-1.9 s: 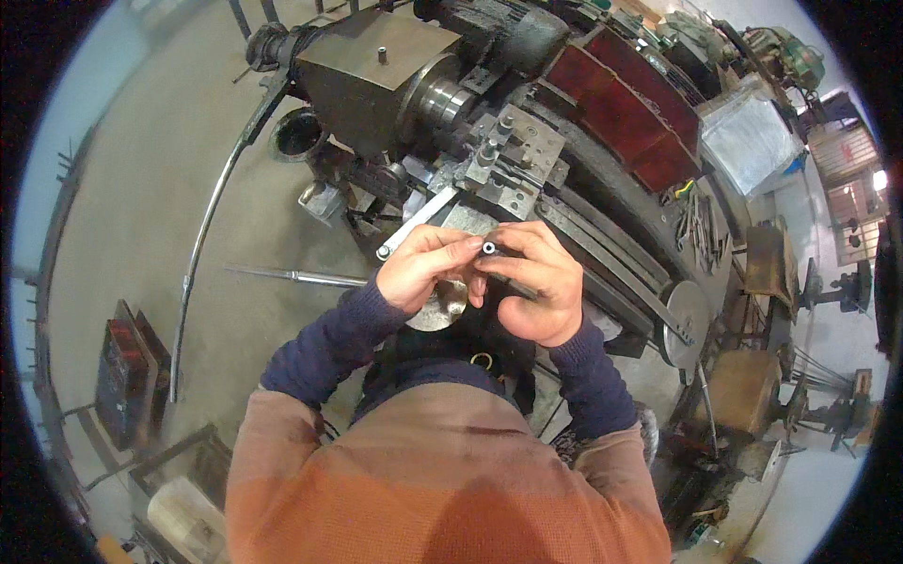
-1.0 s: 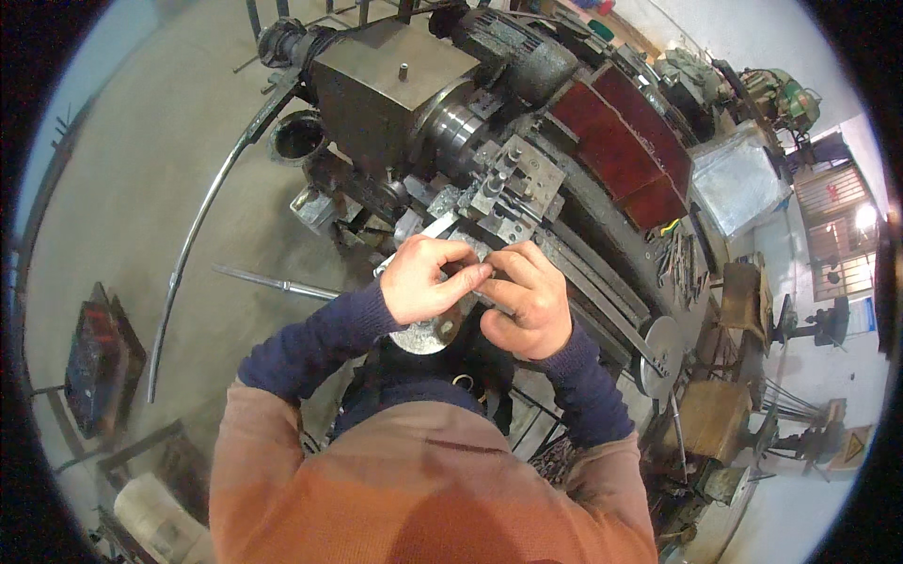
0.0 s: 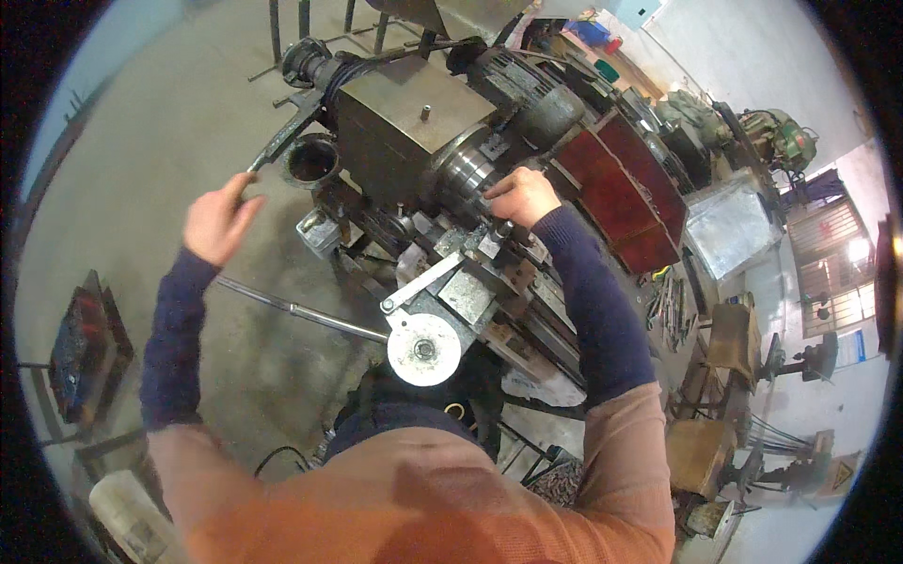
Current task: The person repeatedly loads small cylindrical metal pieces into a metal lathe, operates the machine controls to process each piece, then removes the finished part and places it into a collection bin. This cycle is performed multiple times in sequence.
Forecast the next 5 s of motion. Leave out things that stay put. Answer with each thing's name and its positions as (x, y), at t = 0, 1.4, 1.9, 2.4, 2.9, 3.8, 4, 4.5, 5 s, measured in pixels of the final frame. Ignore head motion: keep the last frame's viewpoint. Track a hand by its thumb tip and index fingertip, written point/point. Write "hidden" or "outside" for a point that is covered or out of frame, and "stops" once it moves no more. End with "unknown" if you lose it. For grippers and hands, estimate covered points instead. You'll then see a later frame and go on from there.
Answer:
long steel collet lever: (240, 188) (207, 168) stops
steel cross-feed lever with brass disc: (301, 312) (301, 312) (301, 312) (300, 313) (300, 318) (312, 307) (329, 306) (363, 279) (371, 280)
steel carriage lever with gray disc: (663, 464) (663, 464) (663, 464) (657, 461) (625, 479) (627, 475) (641, 472) (619, 478) (633, 471)
lathe tool slide with bolted holders: (505, 243) (505, 243) (505, 243) (515, 235) (511, 232) (507, 229) (503, 232) (513, 225) (505, 226)
left hand: (257, 203)/(251, 181) (251, 177)/(248, 163) (290, 222)/(293, 213) (220, 271)/(221, 269) (206, 274)/(208, 271) (218, 264)/(220, 266) (239, 253)/(243, 256) (302, 203)/(305, 206) (303, 207)/(306, 210)
right hand: (496, 208)/(493, 197) (503, 197)/(499, 186) (646, 385)/(649, 372) (652, 466)/(659, 465) (613, 492)/(618, 493) (615, 489)/(624, 491) (631, 481)/(641, 481) (609, 492)/(613, 498) (626, 483)/(633, 491)

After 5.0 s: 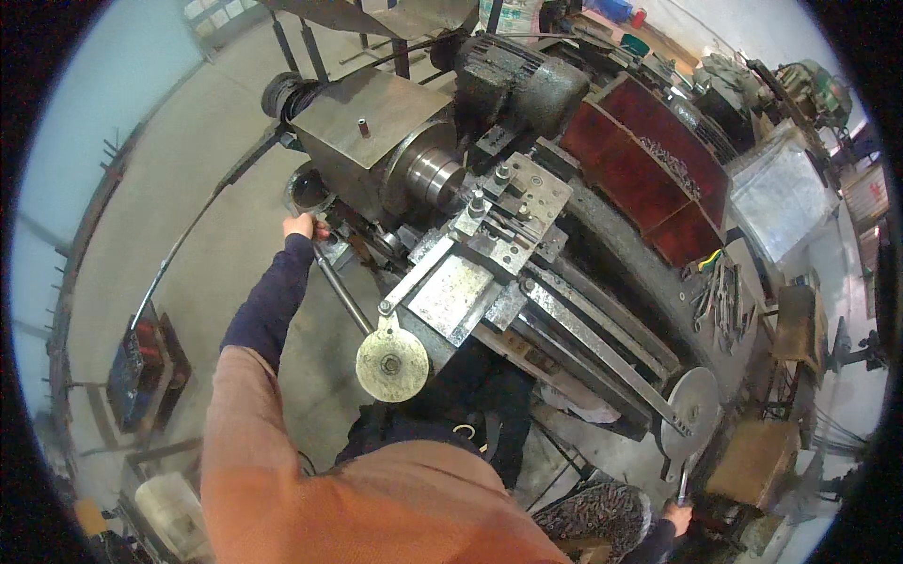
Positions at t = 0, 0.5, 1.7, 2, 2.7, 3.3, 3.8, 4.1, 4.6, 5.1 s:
small metal sleeve: (364, 128) (364, 128) (364, 128) (364, 128) (364, 128) (371, 105) (464, 315) (468, 309) (459, 312) hidden
long steel collet lever: (202, 211) (202, 211) (202, 211) (202, 211) (225, 222) (222, 213) stops
steel cross-feed lever with brass disc: (336, 282) (333, 267) (319, 257) stops
steel carriage lever with gray disc: (683, 488) (712, 503) (705, 495) stops
lathe tool slide with bolted holders: (511, 214) (533, 220) (518, 203) stops
left hand: (311, 220)/(316, 222) (308, 213)/(306, 217) (298, 239)/(293, 226) (169, 216)/(167, 214) (221, 247)/(211, 246) (375, 115)/(370, 103) (459, 326)/(470, 305) (463, 327)/(472, 315) (456, 327)/(468, 317) (447, 347)/(458, 337)
right hand: (674, 502)/(681, 510) (681, 483)/(705, 481) (611, 285)/(619, 246) (458, 199)/(465, 185) (605, 159)/(610, 149) (645, 274)/(649, 235) (507, 392)/(484, 339) (505, 392)/(481, 343) (497, 402)/(475, 346) (480, 394)/(460, 354)

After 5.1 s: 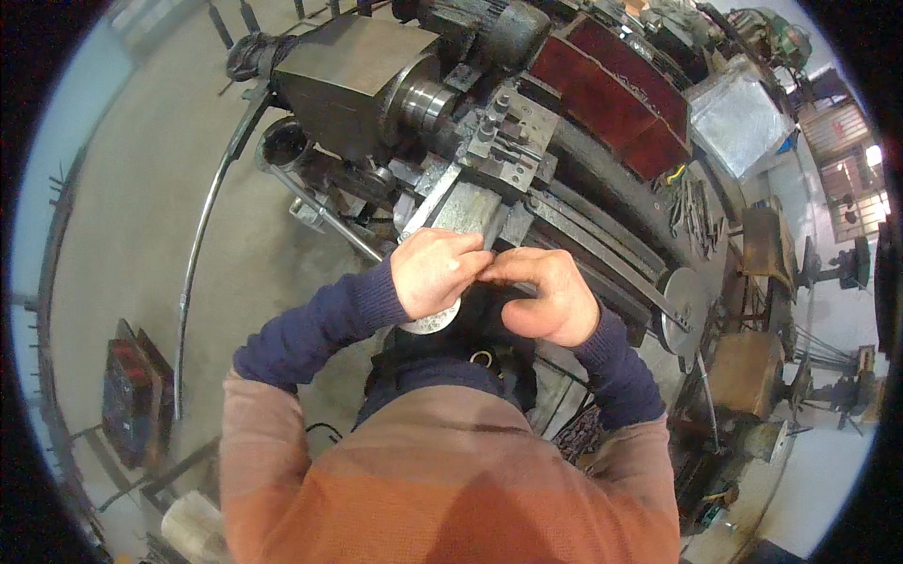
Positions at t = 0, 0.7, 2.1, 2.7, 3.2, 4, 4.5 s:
small metal sleeve: hidden hidden (479, 130) (472, 112) hidden hidden hidden
long steel collet lever: (213, 190) (213, 190) (160, 191) (162, 231) (182, 168) stops
steel cross-feed lever with brass disc: (322, 211) (322, 211) (322, 211) (322, 211) (322, 211) (322, 211) (336, 225)
left hand: (469, 275)/(480, 263) (442, 250)/(458, 233) (145, 214)/(145, 209) (184, 233)/(175, 232) (305, 223)/(296, 214) (288, 209)/(284, 204) (285, 178)/(281, 184)
right hand: (512, 310)/(487, 277) (487, 262)/(469, 247) (481, 131)/(481, 120) (485, 122)/(472, 102) (657, 301)/(661, 274) (695, 367)/(701, 351) (693, 395)/(699, 396)

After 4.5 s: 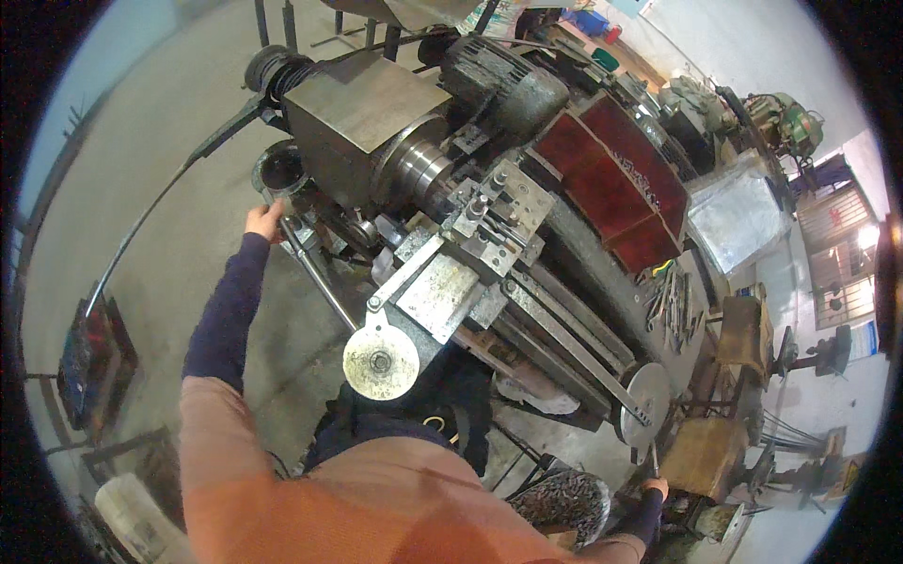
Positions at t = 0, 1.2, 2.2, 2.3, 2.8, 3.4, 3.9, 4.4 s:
small metal sleeve: hidden hidden hidden hidden hidden hidden (446, 265) (457, 356)
long steel collet lever: (169, 188) (169, 188) (169, 188) (169, 188) (169, 188) (180, 209) (240, 184) (240, 184)
steel carriage lever with gray disc: (656, 472) (638, 484) (654, 492) stops
left hand: (278, 203)/(274, 208) (290, 206)/(286, 205) (298, 230)/(286, 228) (294, 229)/(283, 229) (271, 230)/(267, 219) (163, 235)/(157, 250) (240, 260)/(235, 244) (445, 346)/(446, 358)
right hand: (646, 481)/(652, 482) (627, 507)/(632, 512) (603, 481)/(611, 475) (607, 468)/(614, 458) (557, 279)/(562, 239) (447, 202)/(454, 189) (455, 309)/(448, 282) (463, 403)/(459, 380)

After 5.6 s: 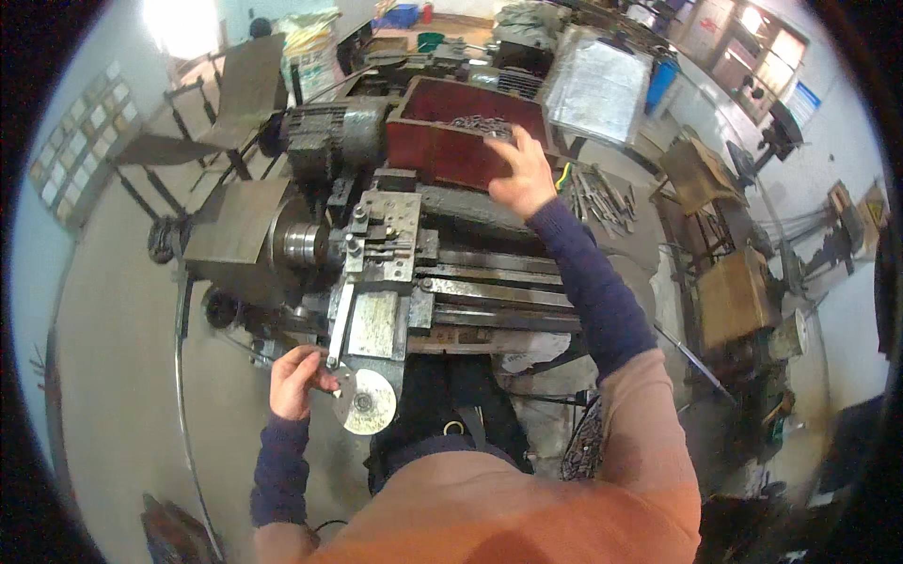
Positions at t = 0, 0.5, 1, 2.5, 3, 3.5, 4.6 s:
small metal sleeve: hidden hidden hidden (492, 349) (439, 351) (435, 352) (423, 355)
left hand: (314, 354)/(325, 352) (281, 336)/(275, 327) (284, 333)/(277, 325) (377, 358)/(379, 341) (425, 354)/(434, 357) (426, 355)/(434, 361) (406, 353)/(420, 370)
right hand: (497, 187)/(489, 149) (630, 359)/(637, 335) (638, 463)/(642, 464) (525, 406)/(494, 357) (479, 415)/(443, 359) (466, 400)/(440, 361) (452, 404)/(424, 365)

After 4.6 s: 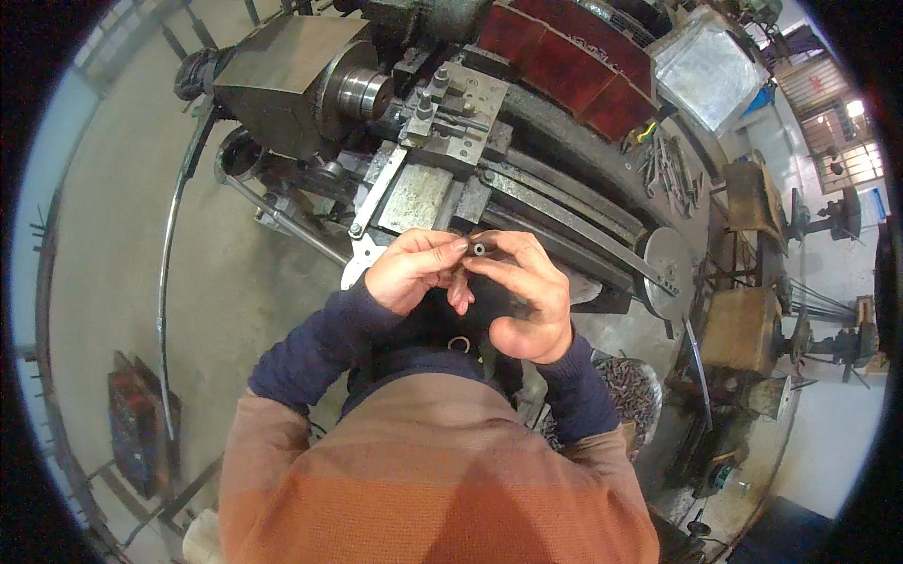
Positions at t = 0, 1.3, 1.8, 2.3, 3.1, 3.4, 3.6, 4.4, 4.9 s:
small metal sleeve: (478, 250) (479, 269) (478, 263) (479, 266) (455, 264) (438, 216) (428, 188) (399, 107) (400, 112)
long steel collet lever: (172, 211) (172, 211) (172, 211) (172, 211) (172, 211) (172, 211) (172, 211) (170, 235) (167, 228)
left hand: (457, 241)/(466, 266) (459, 279)/(461, 267) (463, 274)/(467, 257) (465, 277)/(482, 259) (443, 276)/(452, 257) (426, 282)/(432, 269) (406, 269)/(414, 256) (180, 299)/(167, 299) (155, 290)/(149, 285)
right hand: (494, 318)/(478, 262) (507, 325)/(477, 281) (513, 319)/(478, 278) (508, 323)/(476, 282) (492, 309)/(456, 283) (478, 299)/(445, 279) (461, 279)/(429, 268) (409, 120)/(411, 111) (412, 118)/(403, 109)

